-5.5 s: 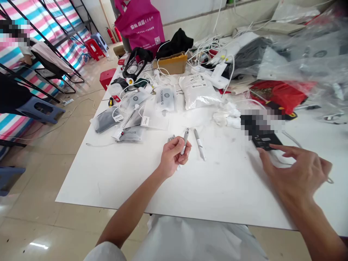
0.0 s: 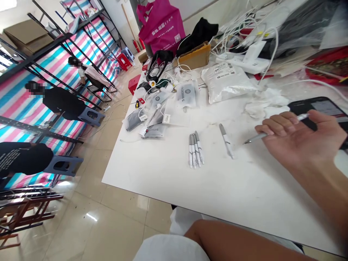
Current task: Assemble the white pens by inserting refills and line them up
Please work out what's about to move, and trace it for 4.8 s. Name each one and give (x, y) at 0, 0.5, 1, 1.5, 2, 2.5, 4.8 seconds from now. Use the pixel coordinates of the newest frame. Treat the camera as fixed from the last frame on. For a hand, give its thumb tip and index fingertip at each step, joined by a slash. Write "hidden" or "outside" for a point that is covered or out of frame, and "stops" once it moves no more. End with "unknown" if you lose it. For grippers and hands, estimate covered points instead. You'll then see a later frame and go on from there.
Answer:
white pen with grey grip: (275, 129) (272, 124) (283, 117) (262, 116) (227, 134) (227, 134) (263, 123)
right hand: (311, 121)/(299, 125) (316, 108)/(298, 119) (325, 92)/(292, 101) (278, 117)/(260, 129) (233, 150)/(221, 142) (222, 151)/(218, 139) (266, 122)/(253, 124)

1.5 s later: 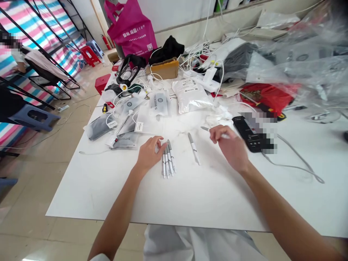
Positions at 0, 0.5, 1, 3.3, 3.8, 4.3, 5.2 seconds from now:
white pen with grey grip: (219, 133) (194, 145) (194, 145) (220, 142) (191, 150) (199, 147) (201, 145)
white pen with grey grip: (194, 148) (194, 148) (194, 148) (194, 148) (186, 149) (196, 148) (198, 149)
white pen with grey grip: (164, 162) (164, 162) (164, 162) (164, 162) (164, 162) (164, 162) (160, 144)
right hand: (229, 133)/(217, 142) (199, 158)/(190, 151) (191, 160)/(188, 149) (222, 138)/(213, 138) (186, 162)/(183, 149) (196, 161)/(193, 152) (207, 150)/(204, 143)

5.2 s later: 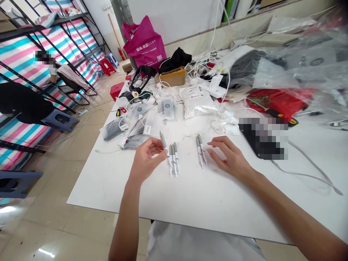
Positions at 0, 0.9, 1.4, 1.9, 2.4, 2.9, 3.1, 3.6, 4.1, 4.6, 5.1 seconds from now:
white pen with grey grip: (164, 145) (199, 143) (191, 149) (192, 147) (191, 149) (191, 150) (190, 148) (190, 146) (191, 143) (195, 144) (197, 141)
left hand: (169, 151)/(164, 148) (175, 138)/(173, 135) (182, 142)/(180, 141) (187, 148)/(184, 144) (186, 145)/(185, 149) (188, 151)/(190, 152) (186, 151)/(191, 149) (185, 149)/(187, 148) (182, 146)/(183, 146) (183, 148)/(185, 148) (181, 146)/(183, 146)
right hand: (209, 152)/(207, 146) (204, 148)/(202, 150) (195, 154)/(196, 155) (198, 151)/(196, 152) (196, 152)/(194, 149) (198, 151)/(196, 151) (197, 151)/(191, 148) (203, 148)/(194, 146) (205, 146)/(196, 144) (202, 148)/(196, 142) (208, 143)/(202, 141)

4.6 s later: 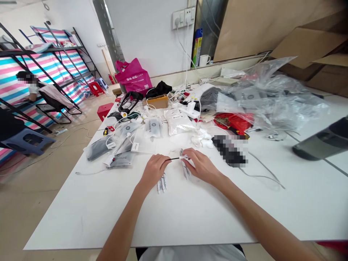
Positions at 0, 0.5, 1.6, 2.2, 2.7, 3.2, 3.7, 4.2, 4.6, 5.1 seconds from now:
white pen with grey grip: (179, 157) (181, 155) (165, 147) (164, 147) (165, 141) (166, 140) (165, 143) stops
left hand: (170, 162)/(171, 162) (168, 160)/(169, 161) (166, 156)/(170, 157) (166, 156)/(169, 156) (165, 155)/(170, 155) (166, 157)/(170, 151) (165, 156)/(170, 152) (165, 156)/(170, 159) (164, 155)/(169, 157) (164, 155)/(170, 154)
right hand: (185, 161)/(180, 156) (189, 156)/(185, 155) (165, 148)/(159, 136) (164, 148)/(159, 137) (163, 145)/(164, 131) (163, 142)/(165, 130) (163, 146)/(162, 132) stops

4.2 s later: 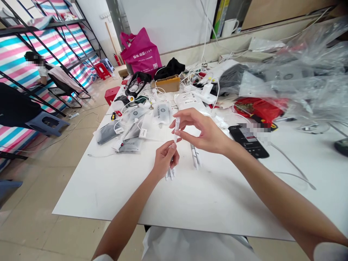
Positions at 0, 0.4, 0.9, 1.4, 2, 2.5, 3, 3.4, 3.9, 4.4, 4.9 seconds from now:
white pen with grey grip: (177, 130) (176, 133) (176, 133) (177, 130) (182, 133) (184, 129) (184, 130) (188, 118) (185, 126) (184, 129) (181, 138)
right hand: (176, 135)/(173, 118) (176, 137)/(171, 121) (176, 135)/(173, 119) (177, 134)/(175, 116) (174, 139)/(176, 139) (174, 134)/(179, 135) (175, 135)/(179, 137) (183, 117)/(180, 122) (183, 116)/(182, 127) (183, 120)/(177, 128) (182, 128)/(176, 133)

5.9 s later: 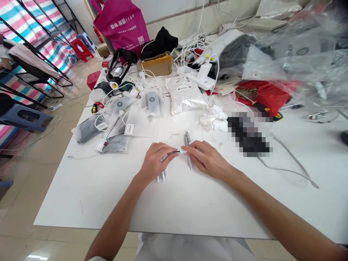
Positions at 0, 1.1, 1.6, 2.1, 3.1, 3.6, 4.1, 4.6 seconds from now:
left hand: (177, 155)/(178, 152) (175, 152)/(169, 149) (176, 154)/(171, 151) (180, 157)/(179, 154) (182, 160)/(181, 149) (174, 151)/(173, 146) stops
right hand: (189, 155)/(182, 150) (190, 153)/(187, 153) (190, 154)/(186, 153) (187, 157)/(185, 156) (188, 158)/(186, 156) (190, 155)/(187, 153) (189, 154)/(186, 152) (189, 154)/(185, 157)

